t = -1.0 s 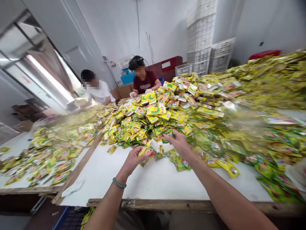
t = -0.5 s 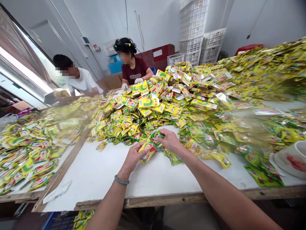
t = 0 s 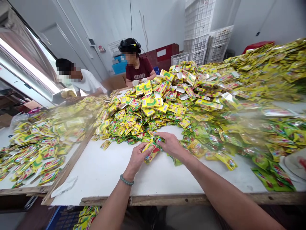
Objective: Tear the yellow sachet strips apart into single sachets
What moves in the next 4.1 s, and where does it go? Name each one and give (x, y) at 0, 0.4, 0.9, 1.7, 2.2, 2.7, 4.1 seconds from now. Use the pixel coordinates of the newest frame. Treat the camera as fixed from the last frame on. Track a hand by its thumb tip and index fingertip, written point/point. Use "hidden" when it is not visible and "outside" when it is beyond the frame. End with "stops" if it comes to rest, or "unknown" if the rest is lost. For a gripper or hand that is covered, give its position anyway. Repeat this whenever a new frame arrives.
left hand: (153, 148)/(153, 145) (151, 144)/(152, 143) (152, 144)/(149, 137) (148, 143)/(146, 136) (149, 144)/(144, 141) (151, 146)/(152, 142) (71, 207)/(73, 194)
right hand: (158, 141)/(153, 134) (155, 139)/(154, 142) (155, 142)/(154, 138) (150, 141)/(152, 143) (149, 143)/(149, 146) (151, 144)/(150, 146) (153, 154)/(150, 145)

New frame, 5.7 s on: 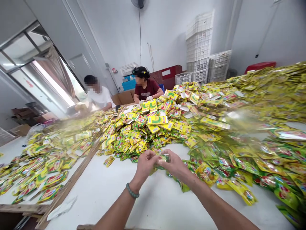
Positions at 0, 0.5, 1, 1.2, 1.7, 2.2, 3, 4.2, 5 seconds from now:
small yellow printed carton: (157, 120) (159, 118) (156, 166) (154, 169) (156, 172) (154, 167) (155, 171) (153, 168) (153, 165)
bunch of green and yellow sachets: (162, 158) (169, 151) (169, 150) (165, 157) (164, 159) (161, 156) hidden hidden hidden
small yellow-green sachet: hidden hidden hidden hidden hidden (184, 144) (164, 155) hidden hidden
left hand: (161, 155)/(157, 158) (158, 124)/(159, 117) (158, 166)/(158, 160) (157, 166)/(158, 160) (160, 168)/(160, 159) (156, 164)/(155, 154) (159, 166)/(158, 157) (157, 163)/(155, 154) (157, 162)/(153, 153)
right hand: (160, 160)/(161, 154) (167, 152)/(167, 147) (168, 151)/(168, 146) (165, 156)/(165, 151) (162, 161)/(160, 155) (180, 147)/(179, 147) (166, 149)/(170, 150) (160, 157)/(158, 160) (157, 159)/(158, 162)

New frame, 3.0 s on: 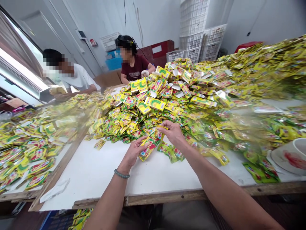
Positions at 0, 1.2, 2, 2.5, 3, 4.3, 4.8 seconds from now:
left hand: (151, 144)/(149, 136) (148, 141)/(146, 133) (148, 140)/(144, 133) (146, 139)/(138, 135) (144, 139)/(141, 134) (145, 140)/(145, 136) (143, 139)/(143, 136)
right hand: (157, 127)/(161, 129) (151, 135)/(149, 138) (148, 138)/(149, 141) (148, 136)/(148, 142) (150, 137)/(147, 140) (145, 142)/(147, 143) (148, 137)/(149, 145)

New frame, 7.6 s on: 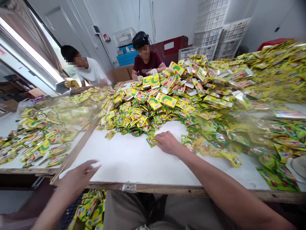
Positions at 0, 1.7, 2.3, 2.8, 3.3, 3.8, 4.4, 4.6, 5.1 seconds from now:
small yellow printed carton: hidden hidden (135, 90) (155, 139) (155, 142) (157, 141) (155, 135) (155, 137) (155, 142)
bunch of green and yellow sachets: (152, 141) (167, 125) (164, 128) (166, 128) (166, 130) (162, 131) hidden hidden hidden
right hand: (155, 142)/(154, 141) (169, 123)/(167, 125) (167, 126)/(164, 127) (168, 125)/(166, 125) (166, 127)/(166, 128) (164, 130)/(161, 126) (161, 128)/(161, 124) (158, 131)/(158, 132) (159, 131)/(157, 134)

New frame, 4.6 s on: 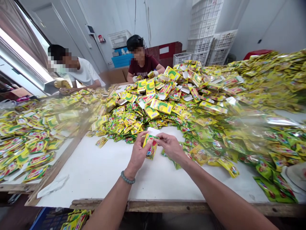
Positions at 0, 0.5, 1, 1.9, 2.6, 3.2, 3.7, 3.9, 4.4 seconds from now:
small yellow printed carton: (151, 146) (151, 151) (151, 152) hidden hidden hidden hidden hidden hidden
left hand: (152, 140)/(148, 132) (154, 142)/(145, 136) (152, 141)/(148, 136) (69, 197)/(72, 187) (130, 137)/(130, 130) (140, 130)/(141, 129) (143, 128)/(140, 132) (153, 135)/(148, 136) (155, 138)/(151, 136)
right hand: (154, 140)/(154, 140) (155, 139)/(153, 142) (156, 139)/(153, 142) (152, 144)/(150, 138) (144, 134)/(142, 134) (163, 132)/(162, 133) (166, 133)/(165, 132) (164, 134)/(163, 131) (163, 133)/(167, 135)

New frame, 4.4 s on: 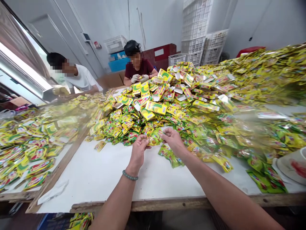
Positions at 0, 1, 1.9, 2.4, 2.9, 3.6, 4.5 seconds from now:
small yellow printed carton: (148, 114) (151, 108) (151, 145) (149, 150) (151, 155) stops
small yellow printed carton: (156, 107) (160, 107) (150, 126) stops
bunch of green and yellow sachets: (156, 137) (171, 122) (164, 130) (161, 132) (157, 139) (156, 141) (155, 144)
left hand: (150, 139)/(147, 137) (157, 112)/(161, 101) (157, 148)/(145, 142) (152, 146)/(151, 142) (156, 148)/(156, 143) (153, 147)/(154, 142) (156, 149)/(156, 143)
right hand: (158, 133)/(163, 134) (170, 122)/(172, 126) (162, 129)/(170, 133) (160, 131)/(163, 134) (155, 142)/(156, 140) (155, 142)/(160, 142) (156, 145)/(157, 148)

